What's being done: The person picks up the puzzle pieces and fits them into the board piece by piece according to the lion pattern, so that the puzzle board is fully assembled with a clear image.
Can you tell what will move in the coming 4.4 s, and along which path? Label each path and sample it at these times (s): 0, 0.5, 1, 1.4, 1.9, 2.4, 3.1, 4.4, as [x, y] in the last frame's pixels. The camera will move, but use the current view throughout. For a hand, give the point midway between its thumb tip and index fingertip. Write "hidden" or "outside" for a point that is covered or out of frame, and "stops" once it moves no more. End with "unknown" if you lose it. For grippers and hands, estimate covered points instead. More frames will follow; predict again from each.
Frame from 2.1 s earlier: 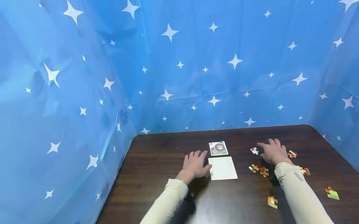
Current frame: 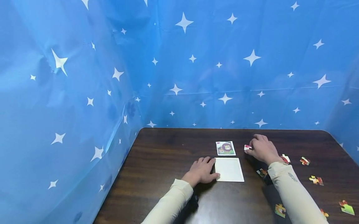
white puzzle piece with pink spot: [248, 148] [233, 150] [223, 157] [219, 160] stops
right hand: [240, 147] [226, 150] [216, 155] [214, 158] [214, 158] [214, 159] [212, 154] [263, 150]

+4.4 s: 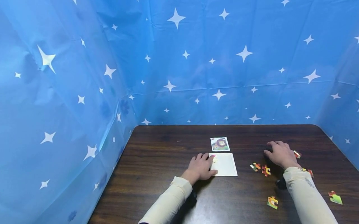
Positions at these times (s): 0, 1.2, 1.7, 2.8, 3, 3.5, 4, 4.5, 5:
white and red-brown puzzle piece: hidden [276, 152] [276, 152] [245, 148] [239, 149] [229, 152] [224, 156] stops
right hand: [256, 146] [270, 152] [269, 154] [239, 148] [234, 149] [224, 151] [219, 152] [216, 155] [215, 154]

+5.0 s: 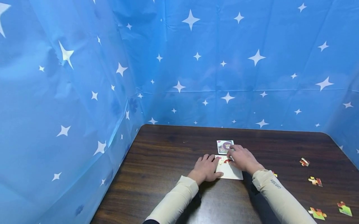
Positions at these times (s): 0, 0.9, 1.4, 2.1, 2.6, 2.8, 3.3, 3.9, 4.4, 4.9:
red-brown puzzle piece with green and white edge: [305, 162] [305, 162] [305, 162] [305, 162] [304, 162] [304, 162] [304, 162] [301, 163] [300, 162] [282, 157]
right hand: [222, 156] [225, 155] [237, 151] [258, 150] [279, 154] [287, 155] [295, 160] [296, 162] [293, 162] [276, 157]

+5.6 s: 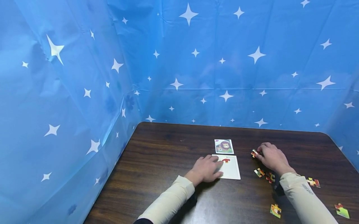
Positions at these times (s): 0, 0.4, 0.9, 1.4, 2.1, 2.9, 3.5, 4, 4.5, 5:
red-brown puzzle piece with green and white edge: [255, 154] [244, 162] [243, 162] [243, 162] [243, 159] [234, 160] stops
right hand: [247, 151] [239, 152] [236, 158] [237, 158] [237, 155] [229, 156] [227, 156] [227, 156] [226, 156] [234, 156]

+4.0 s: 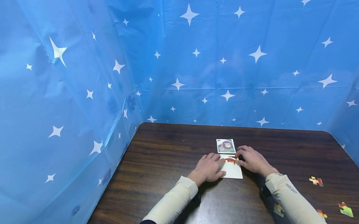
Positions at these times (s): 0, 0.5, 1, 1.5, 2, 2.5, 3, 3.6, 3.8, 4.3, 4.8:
left hand: [219, 162] [225, 163] [227, 164] [227, 164] [228, 163] [227, 164] [226, 163] [226, 164] [226, 163] [224, 161] [214, 161]
right hand: [229, 156] [228, 156] [236, 156] [251, 163] [255, 165] [255, 166] [254, 169] [256, 166] [255, 166] [253, 165] [250, 163]

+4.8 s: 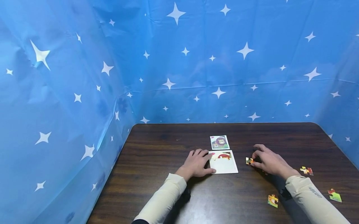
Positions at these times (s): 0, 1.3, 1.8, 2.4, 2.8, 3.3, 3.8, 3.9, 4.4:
orange, green and white puzzle piece: [250, 161] [223, 158] [216, 160] stops
right hand: [243, 158] [217, 153] [212, 157] [210, 157] [209, 157] [211, 156] [229, 151] [234, 151] [248, 153]

